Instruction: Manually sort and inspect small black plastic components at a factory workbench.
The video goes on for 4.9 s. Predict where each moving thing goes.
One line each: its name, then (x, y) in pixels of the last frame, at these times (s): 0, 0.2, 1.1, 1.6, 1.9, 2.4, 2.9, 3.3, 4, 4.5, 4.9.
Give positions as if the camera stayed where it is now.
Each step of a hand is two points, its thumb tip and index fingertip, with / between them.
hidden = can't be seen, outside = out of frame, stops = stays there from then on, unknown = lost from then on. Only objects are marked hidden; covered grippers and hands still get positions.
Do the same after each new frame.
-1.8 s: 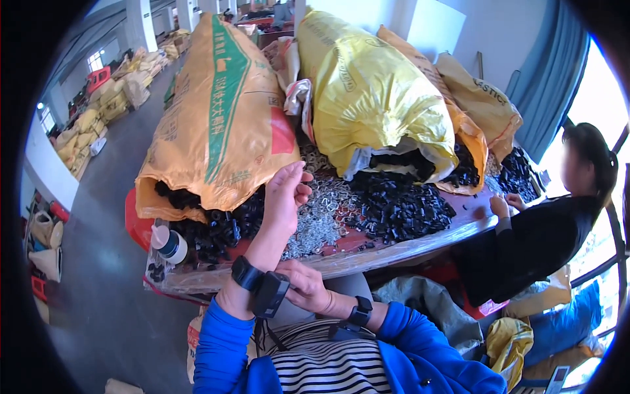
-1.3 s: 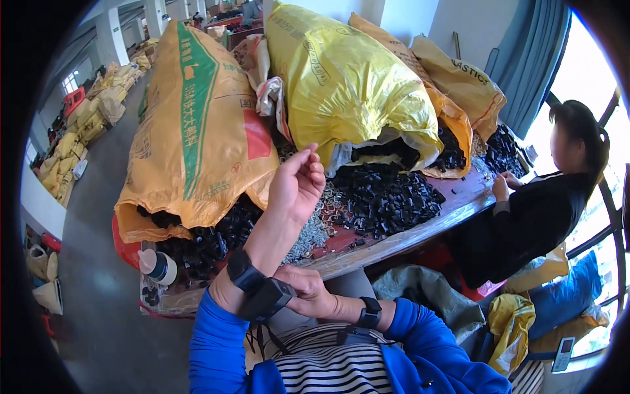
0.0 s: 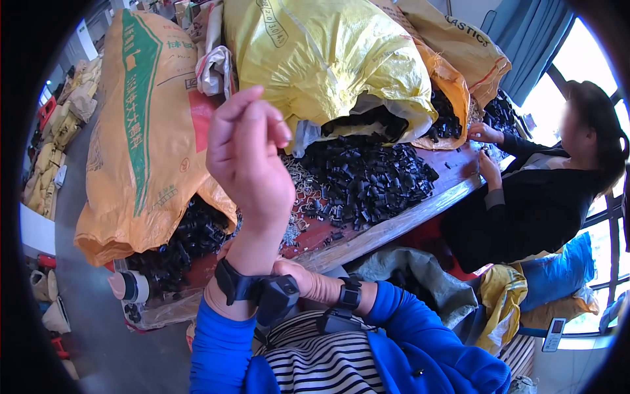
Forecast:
black plastic valve body: hidden hidden hidden hidden hidden hidden hidden hidden (192, 263) (284, 252) (281, 249)
left hand: (254, 105)/(257, 88) (234, 92)/(241, 77) (356, 313)/(363, 261) (372, 261)/(371, 235) (374, 260)/(367, 230) (225, 256)/(215, 237) (214, 251)/(212, 233) (211, 255)/(208, 239) (186, 261)/(183, 258) (268, 253)/(270, 249) (271, 258)/(281, 249)
right hand: (262, 275)/(235, 253) (265, 301)/(230, 273) (376, 168)/(350, 158) (350, 150)/(343, 143) (371, 145)/(359, 140) (382, 199)/(375, 194) (322, 242)/(318, 235) (304, 246)/(304, 241) (315, 240)/(317, 238) (291, 263)/(294, 260) (287, 263)/(288, 259)

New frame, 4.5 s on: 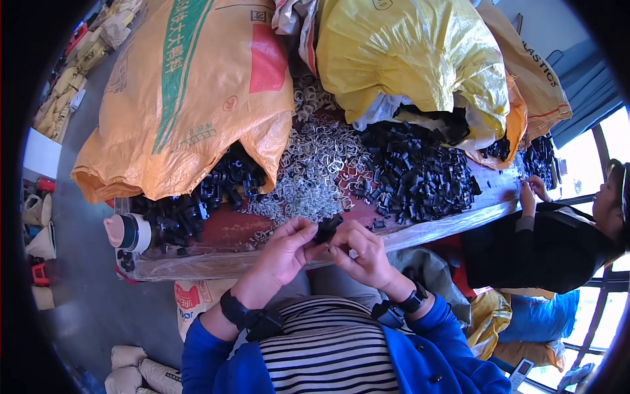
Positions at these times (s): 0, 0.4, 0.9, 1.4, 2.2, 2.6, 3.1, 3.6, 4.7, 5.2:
black plastic valve body: (327, 230) (327, 226) (318, 232) (303, 218) (315, 226) (321, 218) (324, 219) (323, 221) (326, 223) (327, 227)
left hand: (308, 226)/(312, 222) (313, 234)/(324, 226) (309, 239)/(319, 232) (291, 217)/(307, 216) (301, 227)/(313, 212) (309, 221)/(315, 203) (310, 222)/(313, 205) (312, 224)/(314, 207) (315, 223)/(319, 211) (314, 225)/(322, 216)
right hand: (336, 245)/(340, 242) (330, 243)/(333, 240) (323, 248)/(326, 247) (348, 171)/(347, 160) (343, 223)/(339, 217) (347, 225)/(346, 206) (325, 249)/(328, 226) (328, 243)/(331, 230) (348, 243)/(349, 233) (338, 249)/(336, 225)

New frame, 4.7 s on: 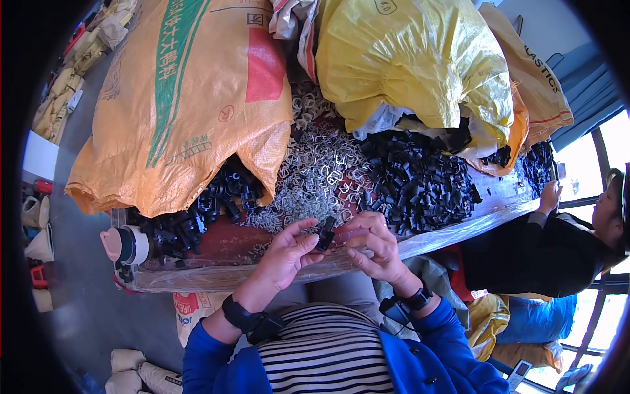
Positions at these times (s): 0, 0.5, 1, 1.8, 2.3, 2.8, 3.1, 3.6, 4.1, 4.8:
black plastic valve body: (325, 235) (326, 240) (289, 209) (318, 229) (320, 234) (323, 240) (323, 240) (319, 242) (273, 202) (312, 220)
small metal clip: hidden hidden hidden (331, 226) (333, 232) (326, 249) (324, 248) hidden hidden hidden
left hand: (313, 236)/(318, 223) (313, 239)/(320, 228) (274, 213)/(284, 208) (302, 230)/(314, 214) (306, 237)/(316, 223) (310, 248)/(318, 236) (310, 245)/(318, 237) (309, 252)/(317, 245) (262, 209)/(273, 208) (300, 224)/(309, 221)
right hand: (347, 257)/(349, 247) (338, 263)/(335, 239) (358, 204)/(357, 194) (332, 233)/(326, 226) (336, 238)/(337, 239) (331, 253)/(335, 250) (330, 252)/(335, 249) (323, 255)/(332, 253) (306, 128)/(308, 122) (346, 202)/(342, 201)

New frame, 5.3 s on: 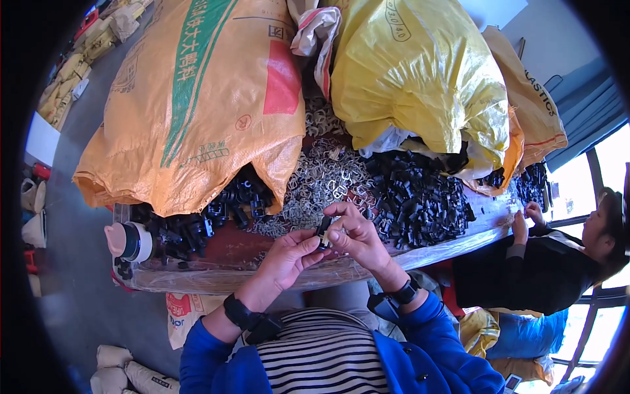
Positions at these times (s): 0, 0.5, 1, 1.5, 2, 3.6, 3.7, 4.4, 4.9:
black plastic valve body: (323, 232) (321, 241) (316, 231) (327, 235) (325, 237) (325, 231) (324, 231) (337, 248) (331, 249)
small black plastic cap: hidden hidden (387, 213) (354, 234) (333, 242) hidden hidden hidden hidden
black cylindrical plastic housing: hidden hidden hidden hidden hidden hidden hidden (367, 251) (352, 249)
left hand: (314, 238)/(319, 234) (315, 244)/(319, 242) (309, 234)/(315, 232) (322, 243)/(325, 238) (319, 244)/(323, 237) (316, 233)/(325, 232) (316, 233)/(324, 231) (331, 248)/(337, 240) (329, 250)/(333, 243)
right hand: (332, 236)/(332, 237) (330, 241)/(333, 239) (388, 215)/(391, 209) (357, 237)/(354, 223) (335, 249)/(332, 234) (373, 135)/(380, 121) (376, 137)/(383, 122) (365, 263)/(364, 241) (346, 262)/(350, 236)

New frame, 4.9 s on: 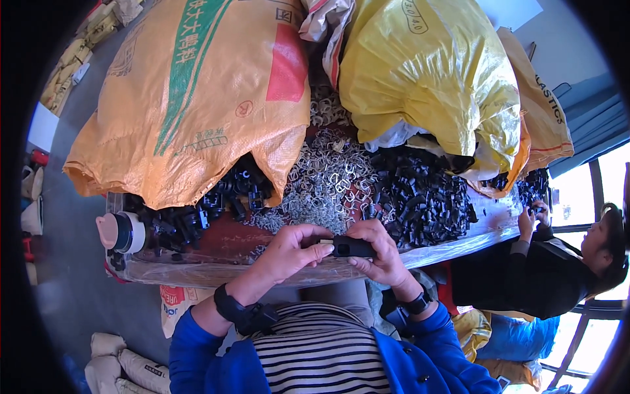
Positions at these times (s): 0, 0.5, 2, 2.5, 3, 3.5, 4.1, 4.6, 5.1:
black cylindrical plastic housing: (354, 247) (342, 242) (344, 262) hidden hidden hidden hidden hidden hidden
black plastic valve body: hidden hidden hidden hidden hidden (251, 238) (304, 243) (292, 245) (292, 239)
left hand: (330, 247)/(334, 239) (332, 251)/(323, 211) (328, 258)/(318, 214) (272, 232)/(264, 199) (250, 222)/(250, 208) (242, 234)/(245, 223) (307, 249)/(313, 236) (310, 247)/(308, 244) (306, 240)/(309, 244)
right hand: (347, 261)/(353, 233) (343, 259)/(351, 226) (375, 261)/(332, 238) (414, 284)/(408, 277) (395, 269)/(397, 267) (349, 233)/(351, 228) (318, 246)/(319, 240) (318, 242)/(316, 236) (319, 252)/(320, 247)

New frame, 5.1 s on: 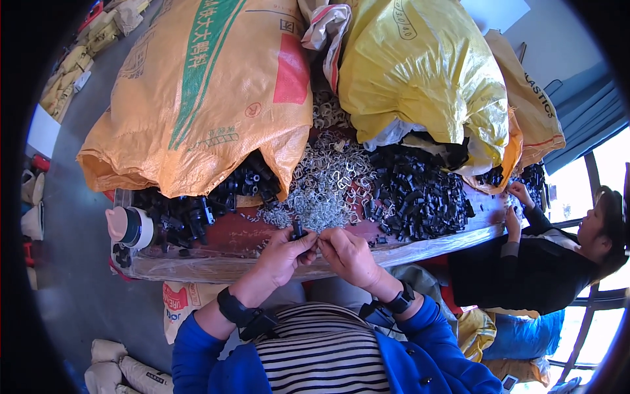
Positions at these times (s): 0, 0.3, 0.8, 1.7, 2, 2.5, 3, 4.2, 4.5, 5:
black plastic valve body: (297, 231) (299, 230) (327, 238) (326, 244) (322, 250) (328, 267) (322, 257) (309, 224) (310, 224) (320, 220)
small metal clip: hidden hidden hidden hidden hidden hidden hidden hidden (351, 184) (331, 226)
left hand: (311, 232)/(314, 237) (313, 232)/(314, 238) (318, 238)/(331, 234) (319, 250)/(331, 247) (312, 248)/(326, 248) (321, 261)/(334, 262) (312, 252)/(326, 253) (299, 224)/(311, 226) (299, 224)/(311, 225) (309, 225)/(321, 220)
right hand: (324, 243)/(325, 237) (325, 244)/(326, 239) (339, 252)/(340, 246) (329, 260)/(328, 255) (330, 267)/(328, 254) (336, 292)/(326, 269) (339, 265)/(332, 236) (345, 176)/(346, 172) (352, 178)/(351, 184) (339, 222)/(333, 229)

